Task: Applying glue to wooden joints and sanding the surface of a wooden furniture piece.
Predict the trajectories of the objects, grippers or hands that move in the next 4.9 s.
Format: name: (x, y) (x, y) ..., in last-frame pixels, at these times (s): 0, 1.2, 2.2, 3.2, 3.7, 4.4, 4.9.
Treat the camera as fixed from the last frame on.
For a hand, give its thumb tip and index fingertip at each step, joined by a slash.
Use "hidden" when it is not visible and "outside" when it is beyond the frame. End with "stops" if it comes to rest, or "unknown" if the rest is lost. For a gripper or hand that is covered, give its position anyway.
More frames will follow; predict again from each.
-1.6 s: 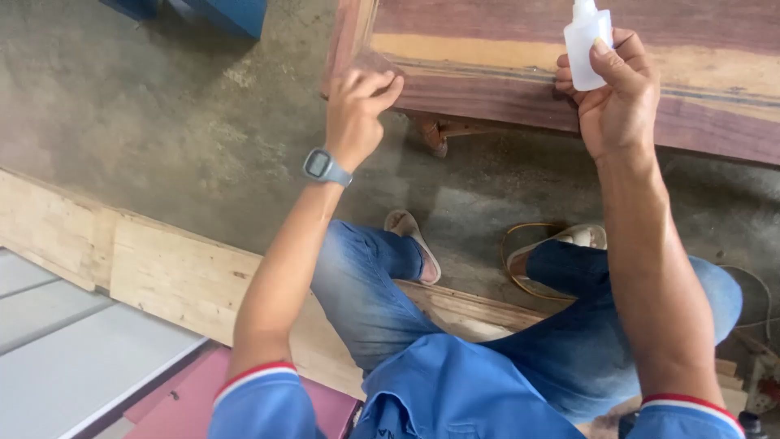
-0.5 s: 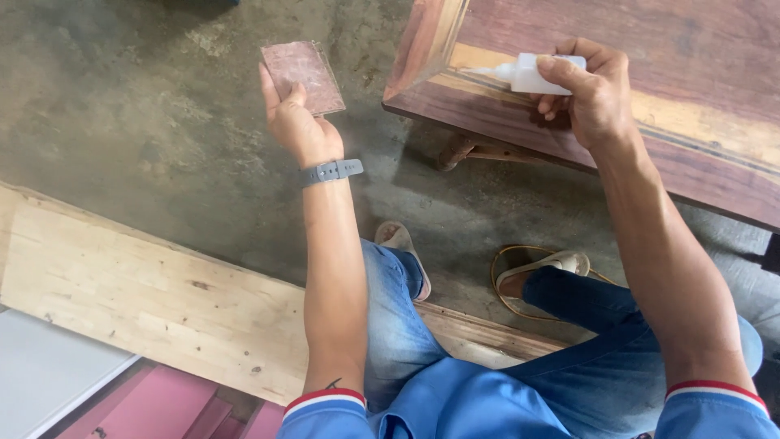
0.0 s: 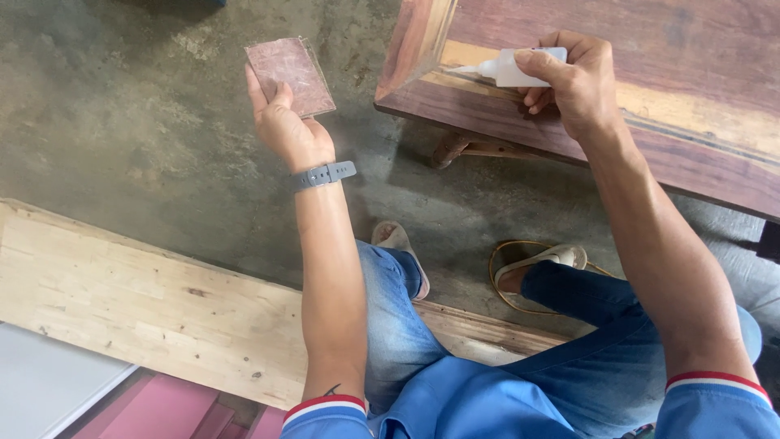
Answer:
white plastic glue bottle: (522, 67) (538, 76) (613, 98) (769, 60) stops
folded brown sandpaper: (290, 77) (286, 75) (283, 70) (584, 154) (632, 95) (514, 73) (502, 68)
left hand: (283, 88)/(245, 70) (282, 88)/(242, 68) (278, 85)/(235, 69) (552, 161)/(551, 148) (427, 96)/(424, 88) (378, 60)/(387, 38) (379, 66)/(389, 39)
right hand: (516, 54)/(528, 66) (533, 62)/(543, 74) (617, 91)/(616, 91) (621, 175)/(646, 96) (647, 113)/(597, 95) (520, 111)/(479, 87) (495, 107)/(471, 96)

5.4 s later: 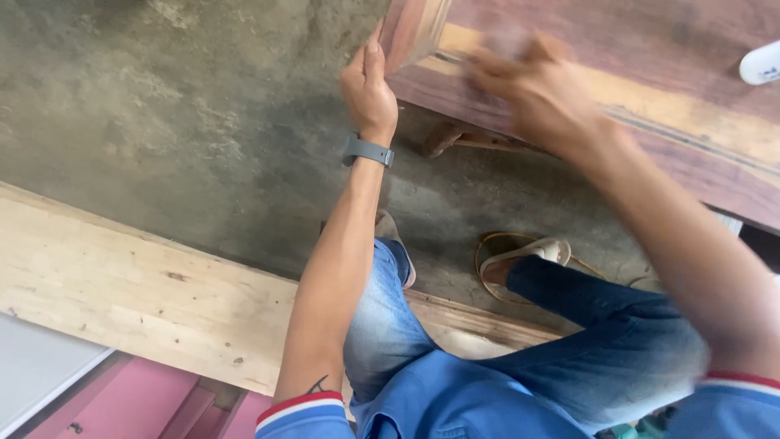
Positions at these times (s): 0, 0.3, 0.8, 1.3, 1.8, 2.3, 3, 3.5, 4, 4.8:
folded brown sandpaper: (502, 55) (552, 76) (549, 72) (520, 73) (508, 63) (483, 54) (528, 77) (510, 75) (548, 75) (467, 19)
right hand: (509, 91)/(470, 79) (565, 112)/(521, 99) (582, 100)/(513, 92) (540, 106)/(490, 98) (513, 98)/(469, 89) (490, 86)/(445, 78) (549, 113)/(503, 96) (535, 113)/(486, 99) (582, 104)/(518, 100) (504, 59)/(444, 47)

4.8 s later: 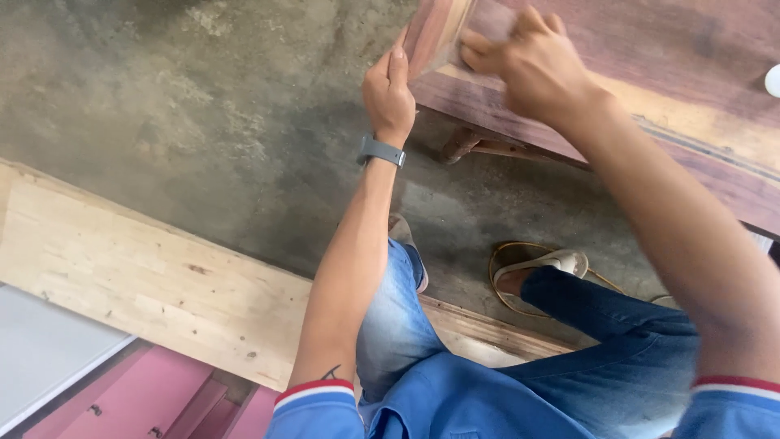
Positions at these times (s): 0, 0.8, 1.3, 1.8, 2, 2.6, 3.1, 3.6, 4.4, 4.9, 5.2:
white plastic glue bottle: (774, 80) (774, 80) (774, 80) outside outside (574, 17) (392, 67) (385, 59) stops
folded brown sandpaper: (487, 29) (641, 91) (704, 103) stops
left hand: (395, 50)/(407, 29) (421, 58)/(420, 21) outside/(774, 18) outside outside (609, 47)/outside (407, 95)/(409, 57) (394, 85)/(399, 43) (386, 78)/(397, 43) stops
right hand: (523, 68)/(465, 55) (630, 119)/(607, 102) (690, 155)/(662, 137) (654, 133)/(666, 116) (656, 134)/(666, 143) (686, 140)/(671, 117) (683, 125)/(666, 98) stops

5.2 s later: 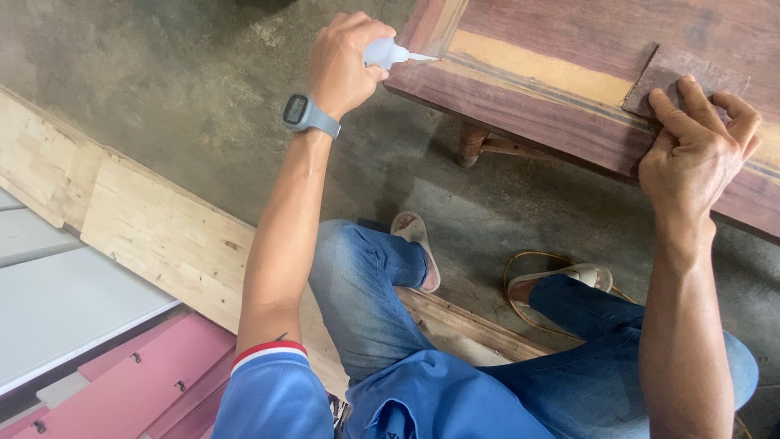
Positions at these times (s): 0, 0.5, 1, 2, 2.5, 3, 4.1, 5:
white plastic glue bottle: (384, 54) (388, 54) (383, 51) (351, 44) (368, 28) (374, 32) stops
folded brown sandpaper: (684, 85) (684, 85) (684, 85) (602, 90) (470, 81) (445, 41) (470, 80) (479, 74)
left hand: (386, 72)/(391, 36) (388, 70)/(395, 37) (383, 69)/(389, 33) (372, 47)/(350, 32) (383, 31)/(369, 23) (388, 34)/(375, 25) (390, 28)/(378, 19) (393, 30)/(376, 19)
right hand: (675, 119)/(652, 96) (677, 118)/(654, 95) (676, 118)/(654, 94) (594, 118)/(579, 101) (472, 112)/(461, 100) (466, 80)/(435, 67) (498, 118)/(462, 104) (500, 122)/(467, 97)

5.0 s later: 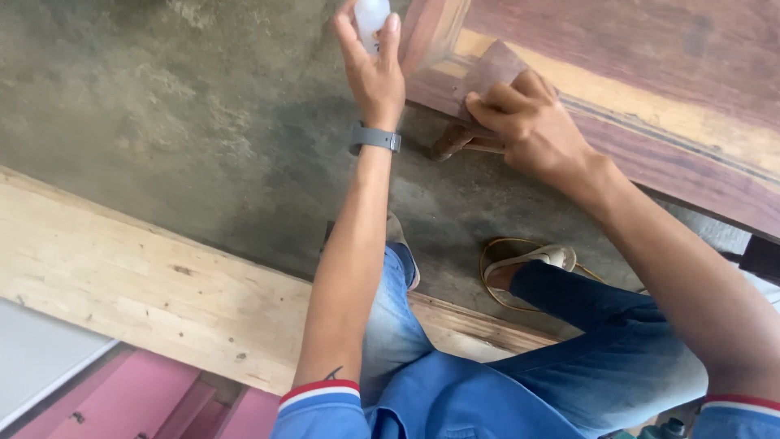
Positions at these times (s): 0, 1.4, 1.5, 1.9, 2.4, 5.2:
white plastic glue bottle: (372, 19) (378, 16) (378, 18) (373, 17) (369, 17) (675, 76)
folded brown sandpaper: (494, 76) (506, 67) (502, 60) (479, 69) (495, 8) hidden
gray sandpaper sheet with round cutout: (330, 230) (330, 230) (330, 230) (330, 230) (330, 230) (335, 185)
left hand: (389, 21)/(364, 6) (393, 18)/outside (394, 20)/(369, 1) (388, 19)/(367, 2) (388, 16)/outside (295, 173)/(277, 155)
right hand: (504, 123)/(473, 98) (509, 125)/(476, 92) (441, 116)/(490, 106) (483, 117)/(448, 87) (516, 35)/(480, 3) (765, 126)/(762, 102)

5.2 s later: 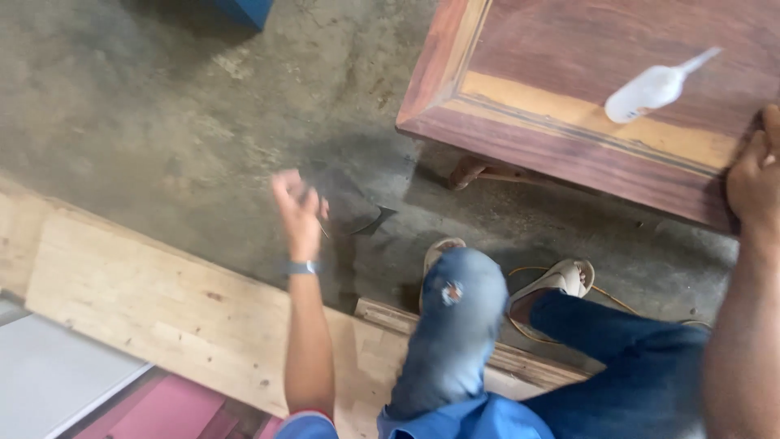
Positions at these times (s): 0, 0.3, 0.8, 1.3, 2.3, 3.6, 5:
gray sandpaper sheet with round cutout: (346, 202) (425, 185) (446, 195) (424, 115) (414, 98) (402, 113) hidden
left hand: (311, 194)/(296, 178) (366, 121)/(410, 98) (473, 153)/(438, 94) (409, 123)/(434, 100) (403, 100)/(443, 72) (400, 114)/(429, 81) (431, 192)/(451, 156)
right hand: (762, 134)/(757, 111) (755, 125)/(750, 104) (749, 125)/(745, 102) (751, 126)/(737, 108) (744, 118)/(739, 105) (755, 125)/(750, 108) unknown

